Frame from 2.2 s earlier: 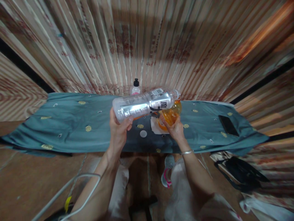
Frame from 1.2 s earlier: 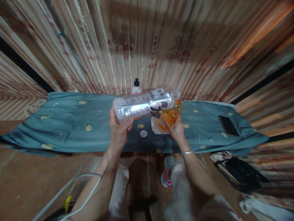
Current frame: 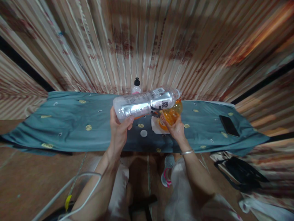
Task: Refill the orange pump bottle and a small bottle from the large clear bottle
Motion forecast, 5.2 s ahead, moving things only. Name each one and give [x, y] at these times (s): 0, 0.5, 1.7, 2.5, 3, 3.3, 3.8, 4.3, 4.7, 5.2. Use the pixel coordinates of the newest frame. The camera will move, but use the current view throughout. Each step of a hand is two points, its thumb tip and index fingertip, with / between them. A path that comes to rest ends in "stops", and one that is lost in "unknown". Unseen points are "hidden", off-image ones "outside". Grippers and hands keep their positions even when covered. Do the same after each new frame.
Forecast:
left hand: [135, 116]/[123, 105] [135, 116]/[123, 107] [135, 116]/[123, 106] [135, 116]/[123, 107] [135, 116]/[123, 108] [135, 116]/[123, 106] [134, 114]/[123, 108] [134, 114]/[125, 112] [132, 113]/[125, 112] [131, 112]/[124, 110]

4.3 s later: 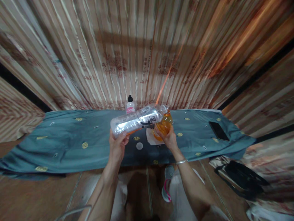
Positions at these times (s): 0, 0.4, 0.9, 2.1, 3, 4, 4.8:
left hand: [128, 130]/[120, 128] [126, 130]/[120, 128] [125, 128]/[120, 126] [127, 124]/[121, 114] [130, 135]/[119, 118] [128, 131]/[119, 119] [127, 131]/[120, 120]

